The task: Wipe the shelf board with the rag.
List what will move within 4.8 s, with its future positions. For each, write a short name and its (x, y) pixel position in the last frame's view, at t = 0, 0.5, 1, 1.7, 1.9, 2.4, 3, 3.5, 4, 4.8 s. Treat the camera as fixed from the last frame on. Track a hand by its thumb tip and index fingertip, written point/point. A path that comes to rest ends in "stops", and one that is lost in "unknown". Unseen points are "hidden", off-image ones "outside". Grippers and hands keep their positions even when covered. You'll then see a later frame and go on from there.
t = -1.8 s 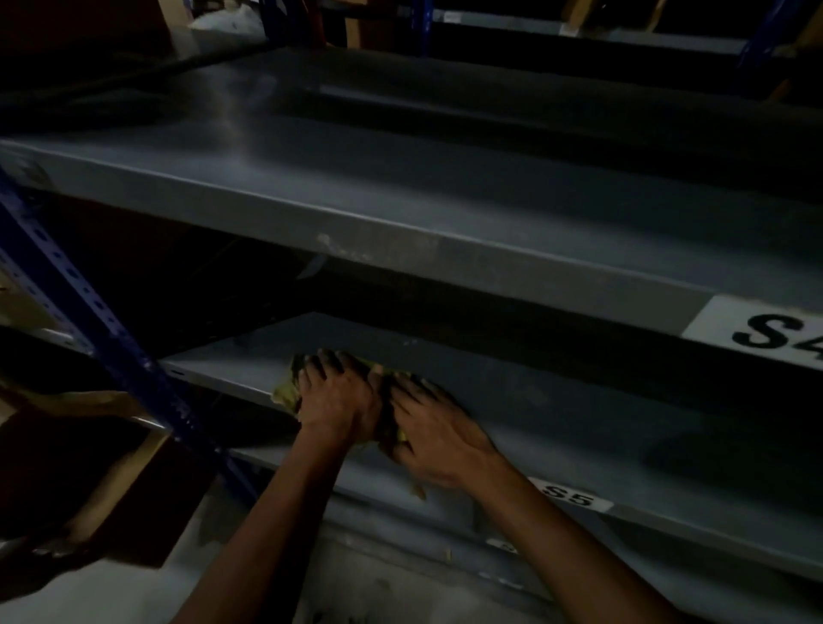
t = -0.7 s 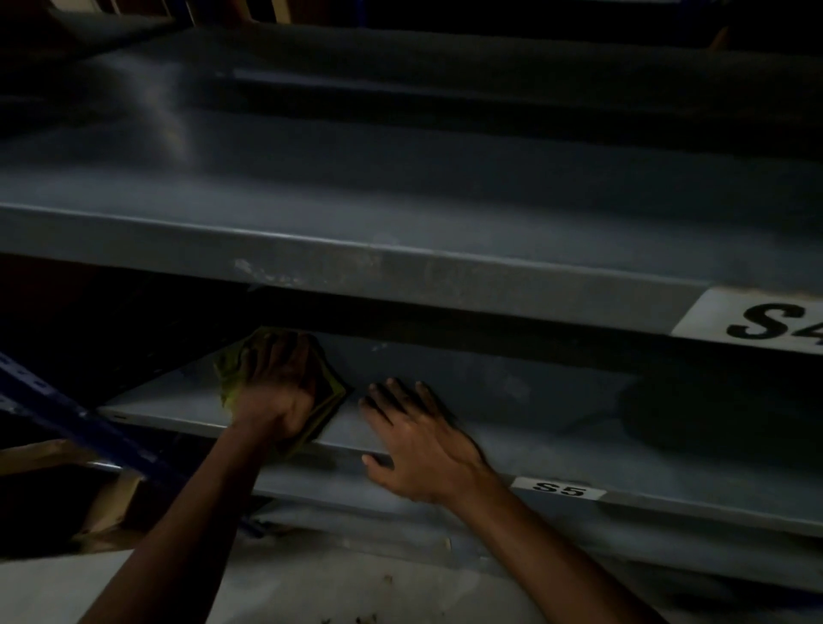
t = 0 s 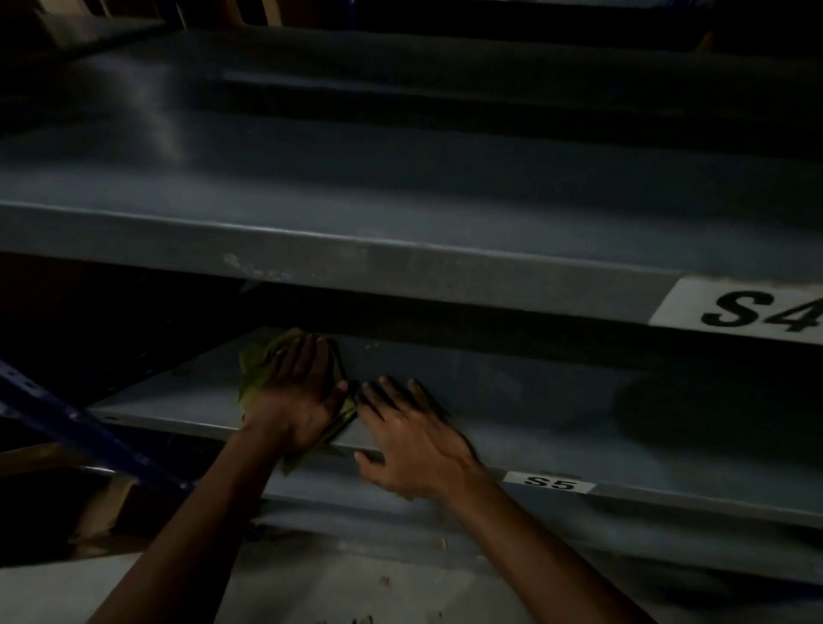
yellow-green rag: (293, 392) (259, 387) (287, 418) (332, 391) (356, 406) (316, 409) (371, 409) (361, 414) (426, 419) (430, 416)
left hand: (341, 382)/(318, 351) (306, 375)/(282, 349) (324, 412)/(317, 376) (375, 383)/(356, 357) (399, 399)/(385, 369) (363, 398)/(341, 363) (414, 402)/(398, 349) (413, 405)/(389, 354) (477, 406)/(445, 383) (474, 402)/(449, 369)
right hand: (360, 455)/(361, 394) (360, 455)/(363, 396) (394, 456)/(397, 402) (417, 454)/(422, 400) (418, 453)/(422, 398) (447, 459)/(448, 405) (445, 461)/(447, 406) (504, 469)/(499, 413) stops

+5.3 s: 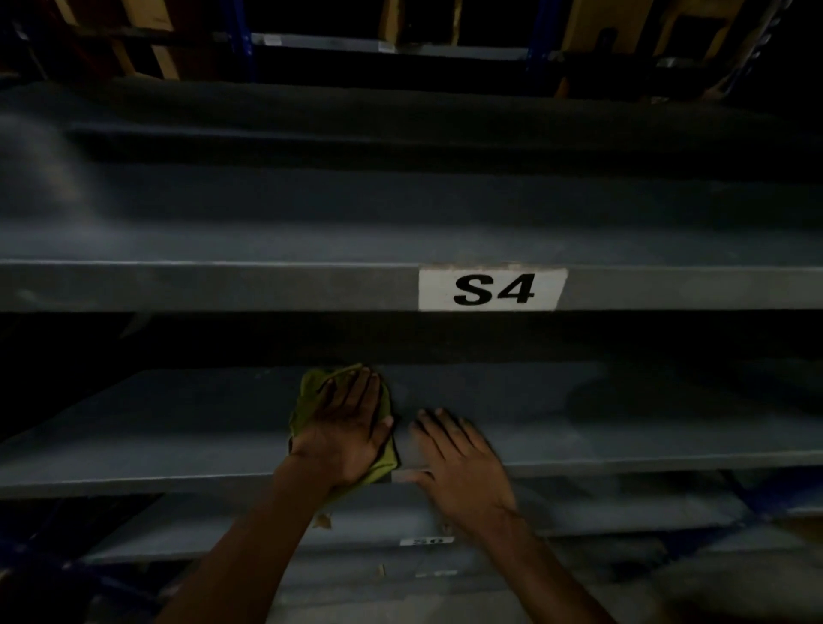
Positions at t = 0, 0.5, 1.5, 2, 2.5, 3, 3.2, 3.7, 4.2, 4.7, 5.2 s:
yellow-green rag: (342, 427) (340, 445) (421, 443) (393, 434) (456, 417) (464, 441) (474, 424) (522, 434) (505, 440) (541, 427) (552, 426)
left hand: (390, 416)/(374, 373) (382, 428)/(372, 391) (467, 434)/(446, 402) (440, 421)/(415, 371) (507, 415)/(480, 369) (511, 438)/(488, 387) (524, 420)/(490, 369) (580, 425)/(538, 385) (548, 424)/(526, 392) (589, 416)/(556, 369) (597, 417)/(564, 366)
right hand: (408, 468)/(419, 426) (421, 471)/(428, 432) (500, 464)/(498, 430) (502, 466)/(498, 429) (537, 467)/(524, 435) (584, 465)/(579, 433) (595, 464)/(589, 431) (599, 463)/(589, 429) (605, 466)/(589, 429) (642, 470)/(638, 430) (650, 464)/(642, 430)

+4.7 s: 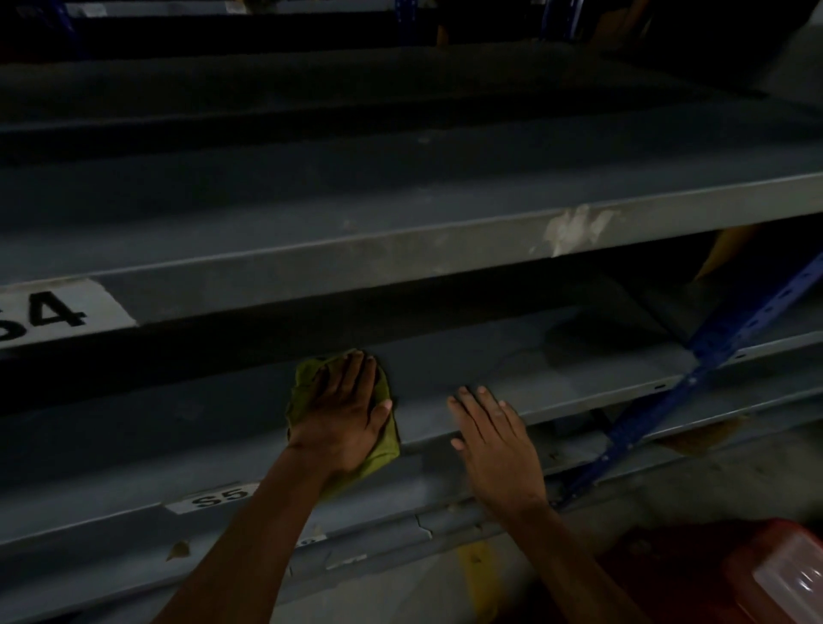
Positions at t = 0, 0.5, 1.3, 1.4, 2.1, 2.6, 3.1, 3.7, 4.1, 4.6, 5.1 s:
yellow-green rag: (342, 419) (358, 415) (378, 431) (378, 428) (413, 402) (421, 388) (451, 385) (459, 395) (490, 375) (523, 393) (519, 372)
left hand: (384, 400)/(368, 352) (400, 398)/(378, 347) (420, 408)/(402, 383) (418, 399)/(400, 369) (456, 386)/(433, 348) (465, 368)/(437, 338) (493, 372)/(467, 346) (506, 372)/(470, 333) (536, 357)/(501, 324) (568, 377)/(542, 342) (565, 355)/(529, 327)
right hand: (459, 440)/(458, 399) (467, 433)/(461, 399) (467, 435)/(461, 401) (466, 434)/(460, 400) (477, 424)/(471, 397) (542, 409)/(547, 375) (543, 407)/(548, 376) (571, 408)/(569, 372) (577, 407)/(579, 373) (579, 404)/(579, 372) (621, 394)/(613, 379)

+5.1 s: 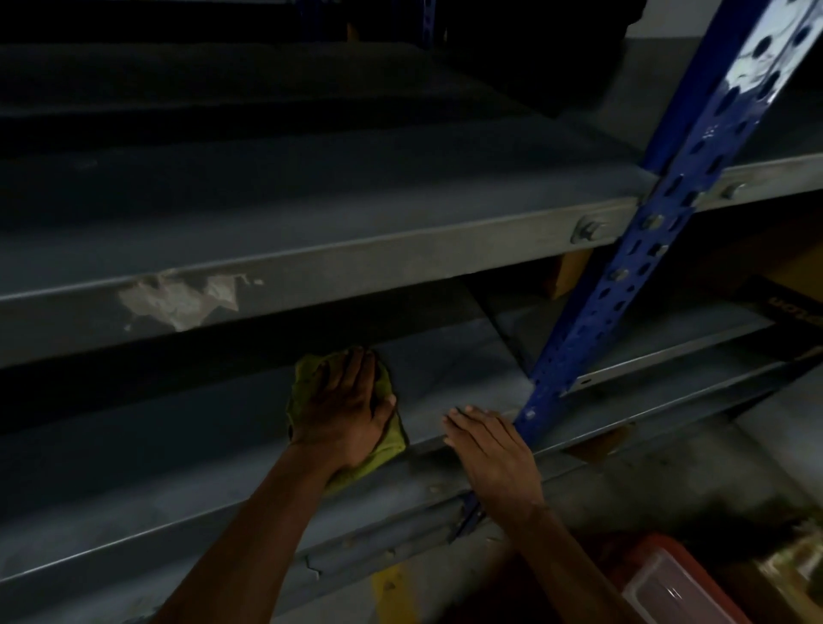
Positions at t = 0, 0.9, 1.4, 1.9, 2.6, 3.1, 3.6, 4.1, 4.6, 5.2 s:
yellow-green rag: (345, 416) (377, 430) (403, 404) (430, 414) (426, 406) (437, 396) (446, 383) (462, 394) (455, 377) (470, 405)
left hand: (391, 396)/(368, 360) (423, 411)/(405, 362) (447, 386)/(421, 341) (473, 399)/(455, 355) (471, 392)/(458, 347) (479, 384)/(472, 342) (488, 377)/(481, 332) (501, 404)/(501, 361) (496, 365)/(493, 329) (510, 418)/(515, 377)
right hand: (452, 435)/(448, 417) (456, 431)/(459, 427) (503, 431)/(489, 413) (499, 426)/(487, 413) (486, 476)/(484, 414) (488, 468)/(488, 411) (491, 469)/(494, 409) (507, 483)/(500, 430) (503, 493)/(502, 424) (498, 524)/(490, 481)

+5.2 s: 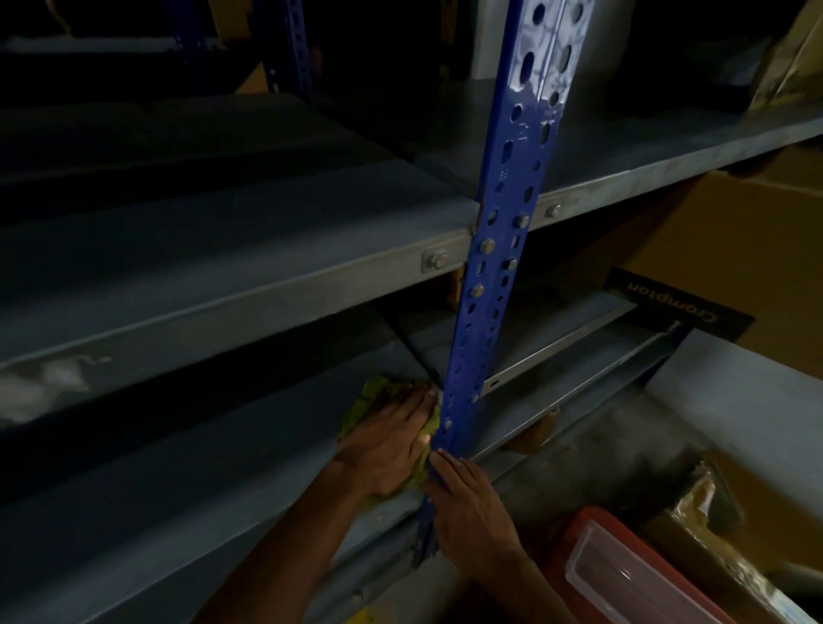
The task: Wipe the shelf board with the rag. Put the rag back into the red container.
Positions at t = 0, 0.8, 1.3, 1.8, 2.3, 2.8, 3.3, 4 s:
yellow-green rag: (390, 427) (402, 523) (458, 544) (486, 547) outside outside (651, 568) (625, 583)
left hand: (426, 432)/(429, 392) (406, 469)/(412, 448) (454, 516)/(462, 524) (477, 531)/(475, 502) (551, 597)/(548, 590) (575, 562)/(571, 565) stops
right hand: (433, 536)/(421, 496) (393, 491)/(416, 426) (477, 499)/(483, 488) (507, 545)/(504, 532) outside (714, 609)/outside (670, 566)/(663, 551) (659, 609)/(664, 591)

